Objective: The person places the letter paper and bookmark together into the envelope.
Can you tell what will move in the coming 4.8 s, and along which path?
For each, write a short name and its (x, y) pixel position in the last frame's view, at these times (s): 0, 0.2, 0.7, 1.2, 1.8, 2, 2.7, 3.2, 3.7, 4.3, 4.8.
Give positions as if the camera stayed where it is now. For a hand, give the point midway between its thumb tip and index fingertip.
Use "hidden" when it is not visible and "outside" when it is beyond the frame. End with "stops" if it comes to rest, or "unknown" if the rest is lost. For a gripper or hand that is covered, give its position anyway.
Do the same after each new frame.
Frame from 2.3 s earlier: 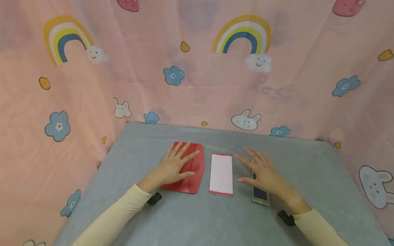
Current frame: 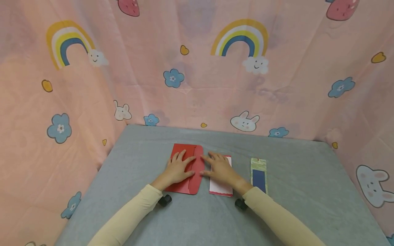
right hand: (206, 164) (205, 164) (203, 162) (202, 162) (203, 164) (202, 164) (203, 163) (207, 160) (211, 159) (219, 158) (229, 161)

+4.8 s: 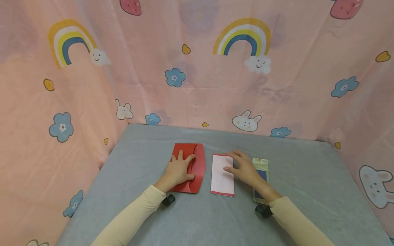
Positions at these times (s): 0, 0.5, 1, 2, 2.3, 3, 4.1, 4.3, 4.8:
folded white letter paper with red edges: (223, 175) (223, 175) (223, 175) (223, 175) (223, 175) (223, 175) (221, 172) (220, 171) (215, 169)

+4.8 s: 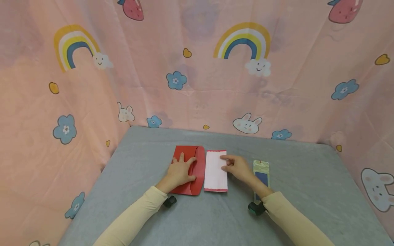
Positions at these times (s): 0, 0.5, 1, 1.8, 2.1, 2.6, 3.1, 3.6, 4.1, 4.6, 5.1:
folded white letter paper with red edges: (216, 171) (211, 169) (209, 169) (207, 169) (205, 168) (204, 168) (202, 169) stops
right hand: (226, 162) (221, 161) (219, 160) (217, 160) (216, 160) (214, 160) (213, 159) (211, 159) stops

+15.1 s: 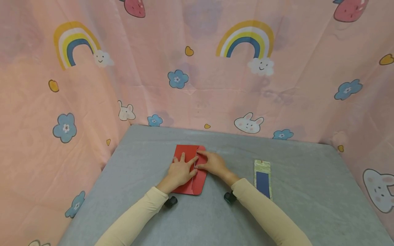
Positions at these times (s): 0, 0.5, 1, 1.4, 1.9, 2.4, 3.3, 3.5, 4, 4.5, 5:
green and blue bookmark: (263, 182) (263, 182) (263, 182) (263, 182) (263, 182) (263, 182) (263, 182) (264, 184) (264, 185) (264, 182) (261, 174)
right hand: (202, 158) (202, 158) (205, 158) (210, 157) (229, 155) (245, 158) (265, 168) (264, 171) (264, 172) (266, 167) (266, 159)

